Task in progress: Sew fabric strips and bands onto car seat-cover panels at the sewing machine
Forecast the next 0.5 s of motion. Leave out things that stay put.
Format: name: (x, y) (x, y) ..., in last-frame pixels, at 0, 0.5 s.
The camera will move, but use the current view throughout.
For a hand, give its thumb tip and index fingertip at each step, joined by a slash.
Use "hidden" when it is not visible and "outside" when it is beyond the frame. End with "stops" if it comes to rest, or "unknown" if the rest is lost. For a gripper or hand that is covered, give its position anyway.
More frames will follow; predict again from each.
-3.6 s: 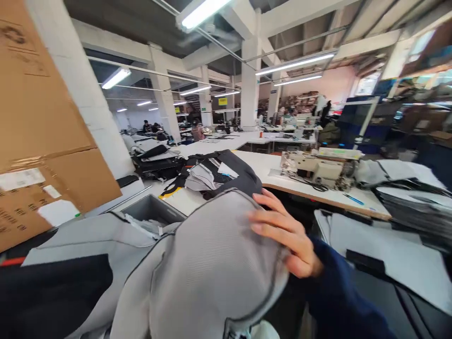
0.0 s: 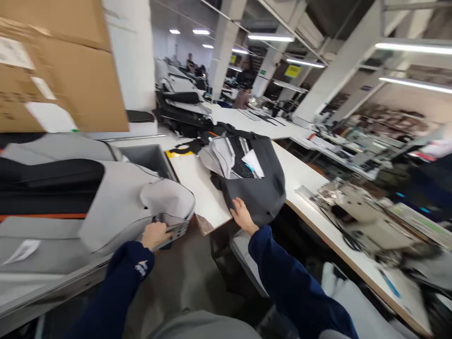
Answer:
right hand: (233, 210)/(232, 202) (228, 184)/(233, 180)

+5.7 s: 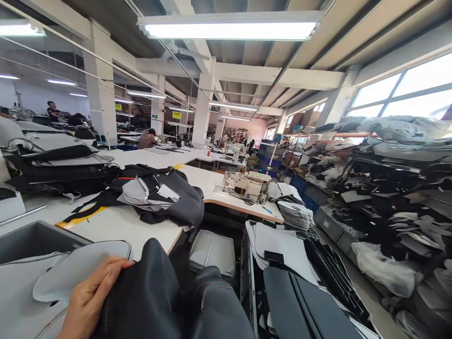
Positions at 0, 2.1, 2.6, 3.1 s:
dark seat cover with grey lining: (166, 301) outside outside outside
left hand: (119, 266)/(130, 266) outside outside (155, 300)/(149, 308)

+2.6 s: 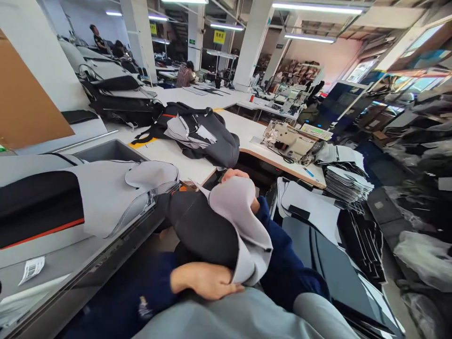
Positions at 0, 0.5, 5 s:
dark seat cover with grey lining: (215, 231) (209, 238) outside
left hand: (242, 298)/(220, 300) (200, 202)/(194, 206) (94, 275)/(97, 254)
right hand: (231, 178)/(228, 179) (254, 196)/(237, 198) unknown

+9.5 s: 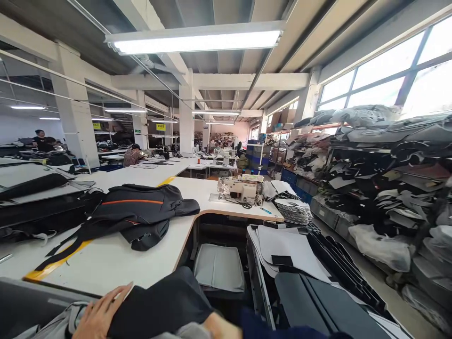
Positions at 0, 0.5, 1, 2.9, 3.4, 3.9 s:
dark seat cover with grey lining: (162, 309) (232, 300) (233, 313) outside (153, 337) (167, 326)

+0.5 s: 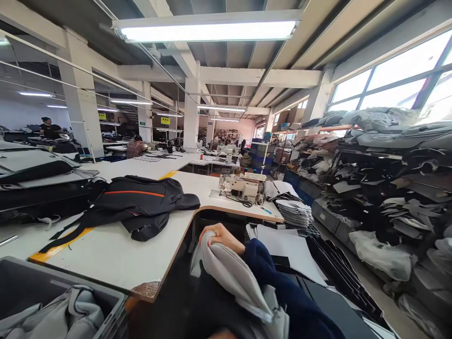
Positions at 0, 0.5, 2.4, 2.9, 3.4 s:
dark seat cover with grey lining: (226, 297) (228, 318) (135, 335) (161, 307) (168, 305)
right hand: (205, 242)/(208, 243) (286, 284)/(257, 253) (183, 267)/(185, 292) (191, 258)/(180, 266) (189, 274)/(191, 274)

